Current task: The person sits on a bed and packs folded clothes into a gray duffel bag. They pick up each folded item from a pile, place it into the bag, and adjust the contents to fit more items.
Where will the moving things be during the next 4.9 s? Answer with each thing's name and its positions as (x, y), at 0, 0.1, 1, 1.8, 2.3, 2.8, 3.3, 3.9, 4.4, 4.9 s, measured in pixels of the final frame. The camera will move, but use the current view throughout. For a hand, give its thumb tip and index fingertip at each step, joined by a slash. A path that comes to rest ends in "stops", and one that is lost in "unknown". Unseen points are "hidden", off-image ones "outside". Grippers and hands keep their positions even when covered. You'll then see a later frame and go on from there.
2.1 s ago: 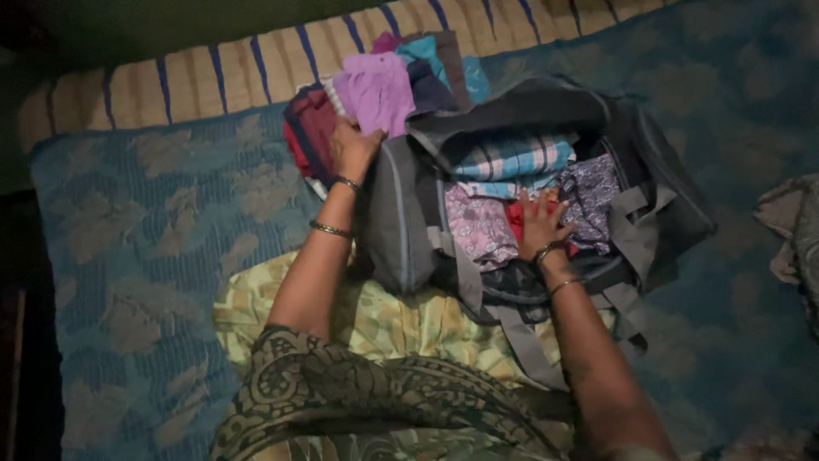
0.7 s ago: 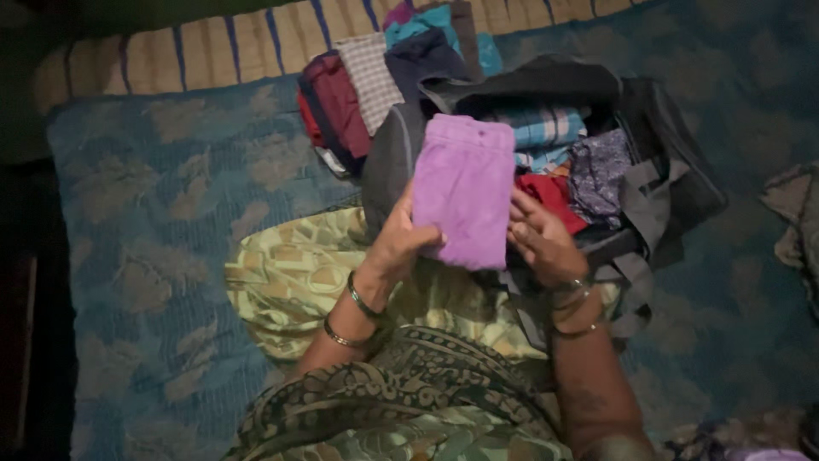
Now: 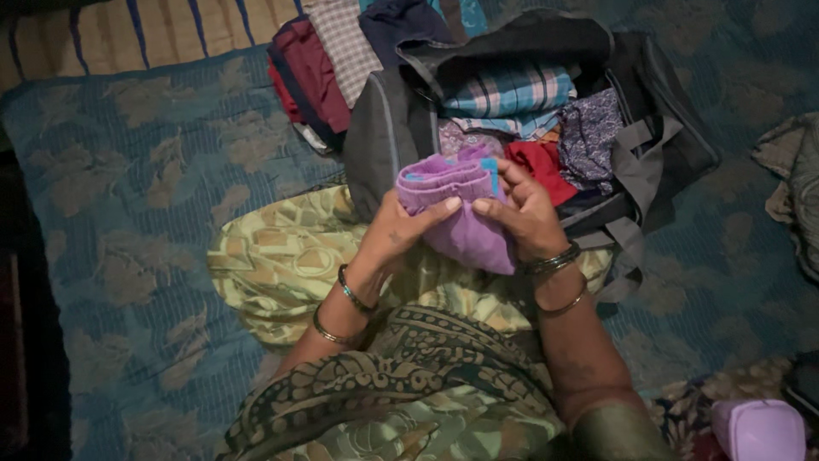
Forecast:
folded lilac garment: (458, 211) (459, 214) (600, 165) (563, 149) (552, 140) (563, 152) (563, 152) (563, 152) (550, 137) (556, 142)
left hand: (454, 204)/(456, 179) (457, 205)/(457, 177) (463, 227)/(459, 192) (510, 260)/(513, 226) (518, 266)/(533, 231) (511, 263)/(532, 228) (506, 245)/(528, 204) (507, 252)/(530, 221) (503, 249)/(525, 224) (441, 154)/(445, 135)
right hand: (480, 206)/(476, 164) (480, 210)/(472, 174) (608, 163)/(618, 148) (581, 154)/(602, 118) (533, 173)/(527, 140) (614, 149)/(610, 125) (692, 115)/(714, 99) (590, 143)/(599, 121) (537, 155)/(550, 108) (531, 156)/(549, 112)

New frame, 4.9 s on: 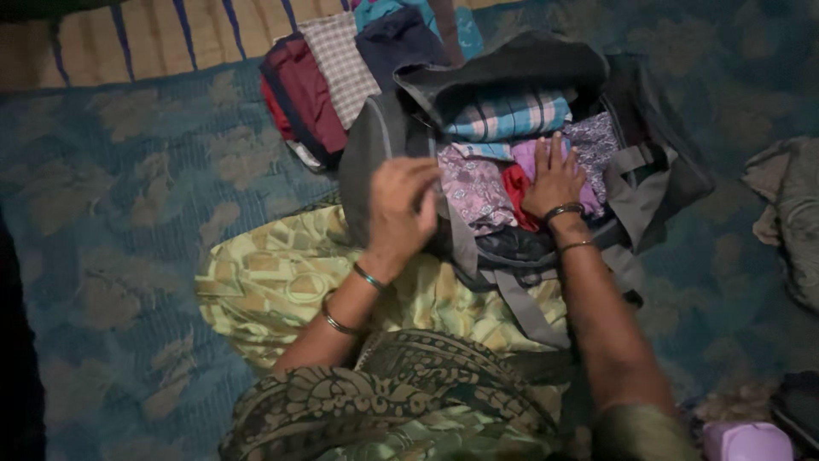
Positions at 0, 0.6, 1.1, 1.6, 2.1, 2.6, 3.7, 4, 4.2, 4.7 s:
folded lilac garment: (548, 169) (546, 172) (543, 171) (544, 170) (547, 179) (560, 186) stops
folded navy garment: (399, 45) (399, 45) (402, 48) (299, 75) (424, 235) (485, 252) (588, 126) (583, 124) (582, 133) (571, 132)
gray duffel bag: (518, 166) (518, 166) (518, 166) (518, 166) (518, 166) (518, 166) (539, 173) (542, 175) (542, 175) (526, 179)
left hand: (433, 189)/(437, 171) (383, 81)/(368, 87) (386, 71)/(375, 84) (254, 73)/(262, 69) (397, 224)/(403, 191) (495, 304)/(487, 229) (513, 311)/(533, 268) (513, 237)/(529, 203) (508, 140)/(526, 95) (500, 62)/(490, 64)
right hand: (523, 181)/(541, 138) (528, 190)/(542, 141) (520, 188)/(537, 141) (520, 185)/(539, 139) (550, 197)/(548, 170) (486, 261)/(473, 239) (548, 156)/(566, 123) (549, 140)/(575, 111) (545, 143)/(568, 118) (541, 143)/(560, 117)

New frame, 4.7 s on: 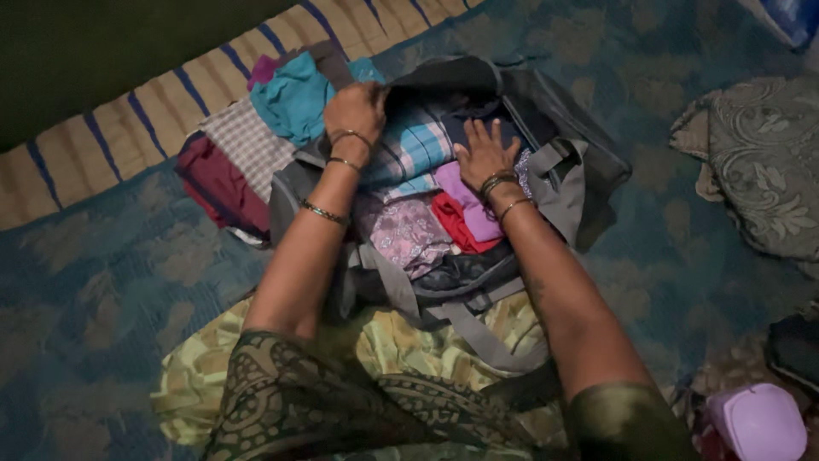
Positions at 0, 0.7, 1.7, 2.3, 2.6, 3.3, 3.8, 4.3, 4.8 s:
folded navy garment: (481, 131) (483, 119) (501, 114) (498, 115) stops
folded gray-white checked cloth: (247, 145) (247, 145) (247, 145) (247, 145) (247, 145) (247, 145) (247, 145) (258, 127) (227, 150)
gray duffel bag: (445, 190) (451, 181) (459, 174) (452, 178) stops
left hand: (388, 88)/(381, 92) (389, 108)/(385, 104) (404, 172)/(416, 145) (396, 176)/(413, 146) (397, 177)/(413, 145) (421, 204)/(409, 177) (380, 174)/(377, 162) (286, 150)/(245, 150) (236, 156)/(226, 148)
right hand: (458, 148)/(470, 119) (470, 120)/(479, 114) (538, 88)/(550, 75) (475, 117)/(481, 97) (483, 116)/(486, 104) (471, 188)/(469, 156) (451, 209)/(449, 172) (454, 207)/(449, 169) (457, 207)/(451, 169)

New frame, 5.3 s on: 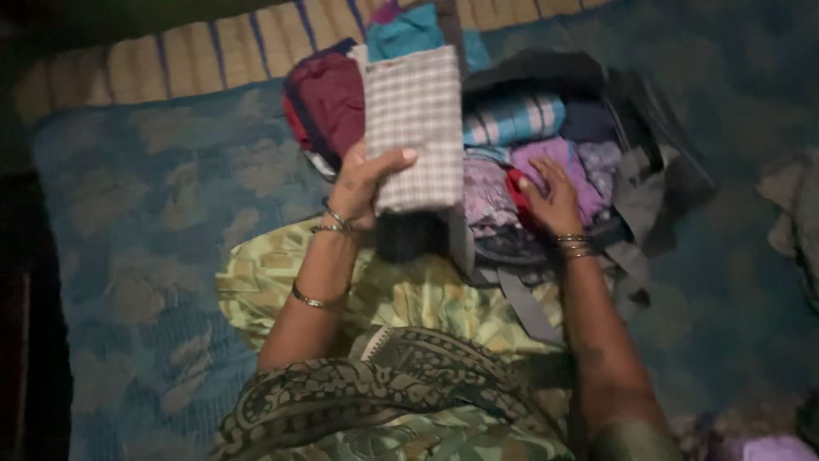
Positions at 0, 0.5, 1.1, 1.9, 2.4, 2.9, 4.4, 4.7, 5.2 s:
folded gray-white checked cloth: (413, 131) (505, 216) (691, 150) (521, 211) (535, 215) (534, 213) (518, 220) (524, 216) (529, 212)
left hand: (408, 157)/(410, 129) (510, 244)/(500, 205) (529, 259)/(542, 245) (520, 266)/(538, 253) (518, 262)/(524, 252) (514, 278)/(523, 267) (344, 141)/(326, 128) (351, 144)/(316, 127) (391, 93)/(393, 65)
right hand: (517, 186)/(532, 154) (520, 236)/(510, 215) (722, 183)/(722, 154) (526, 196)/(532, 199) (552, 216)/(562, 189) (510, 230)/(514, 213) (532, 218)/(536, 211) (528, 216)/(531, 211) (526, 218)/(525, 213)

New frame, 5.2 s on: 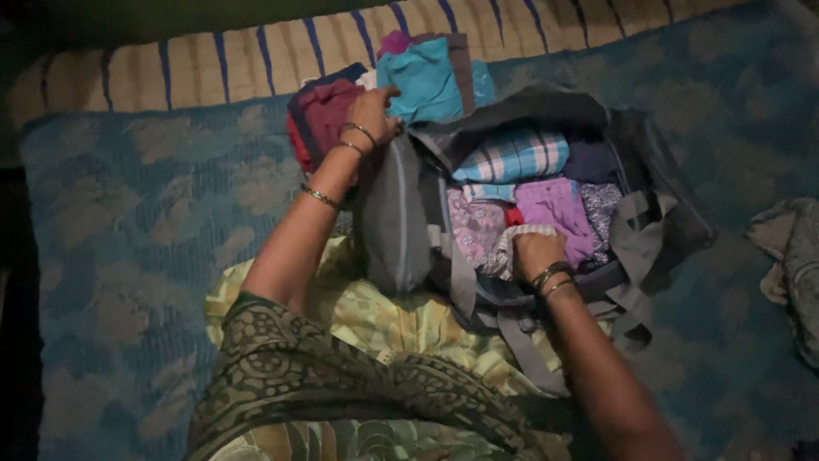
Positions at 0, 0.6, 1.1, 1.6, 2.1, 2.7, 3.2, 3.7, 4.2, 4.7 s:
folded gray-white checked cloth: (525, 250) (520, 253) (521, 253) (513, 253) (531, 261) (557, 273) stops
folded turquoise garment: (420, 82) (411, 77) (405, 78) (324, 118) (442, 222) (495, 283) (553, 260) (575, 239) (589, 231) (623, 177)
gray duffel bag: (527, 205) (527, 205) (527, 205) (527, 205) (527, 205) (527, 205) (527, 205) (511, 216) (511, 213) (517, 214)
left hand: (395, 122)/(398, 96) (442, 104)/(456, 92) (428, 97)/(429, 92) (288, 114)/(269, 108) (395, 219)/(401, 178) (487, 281)/(466, 235) (527, 264)/(524, 228) (548, 239)/(544, 210) (559, 236)/(555, 217) (587, 188)/(583, 176)
right hand: (522, 255)/(520, 250) (516, 258)/(513, 255) (514, 259)/(512, 256) (511, 259)/(508, 251) (508, 261)/(510, 227) (502, 285)/(494, 259) (590, 237)/(579, 234) (603, 263)/(627, 230) (660, 246)/(675, 225) (687, 227)/(699, 212)

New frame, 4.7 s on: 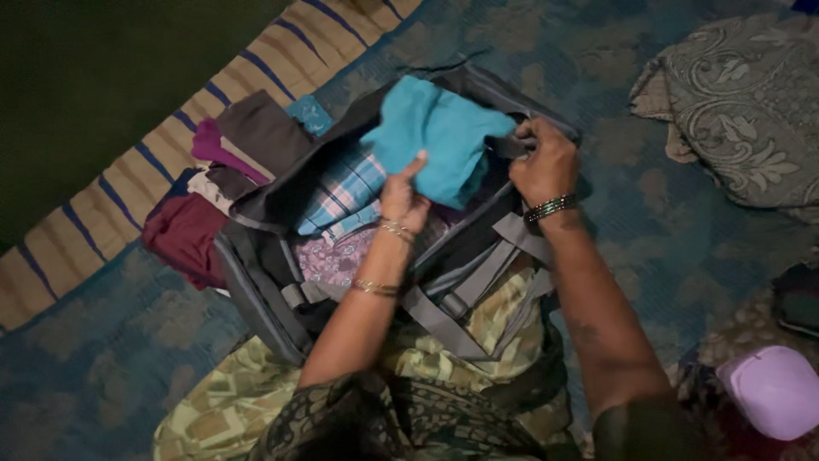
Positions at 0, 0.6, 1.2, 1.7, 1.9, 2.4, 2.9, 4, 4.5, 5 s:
folded turquoise garment: (435, 138) (457, 148) (452, 150) (441, 144) (440, 149) (439, 145) (445, 158) (439, 169) stops
left hand: (423, 159)/(422, 144) (460, 167)/(414, 132) (499, 177)/(499, 142) (486, 192)/(488, 162) (490, 191)/(492, 162) (499, 176)/(488, 160) (487, 201)/(483, 172) (338, 357)/(343, 317) (222, 295)/(213, 278) (223, 237)/(173, 247)
right hand: (525, 148)/(524, 130) (525, 148)/(525, 129) (514, 155)/(508, 134) (488, 189)/(484, 166) (490, 186)/(488, 165) (490, 188)/(487, 167) (490, 209)/(490, 187) (482, 205)/(480, 185) (480, 205)/(481, 182) (484, 200)/(487, 184)

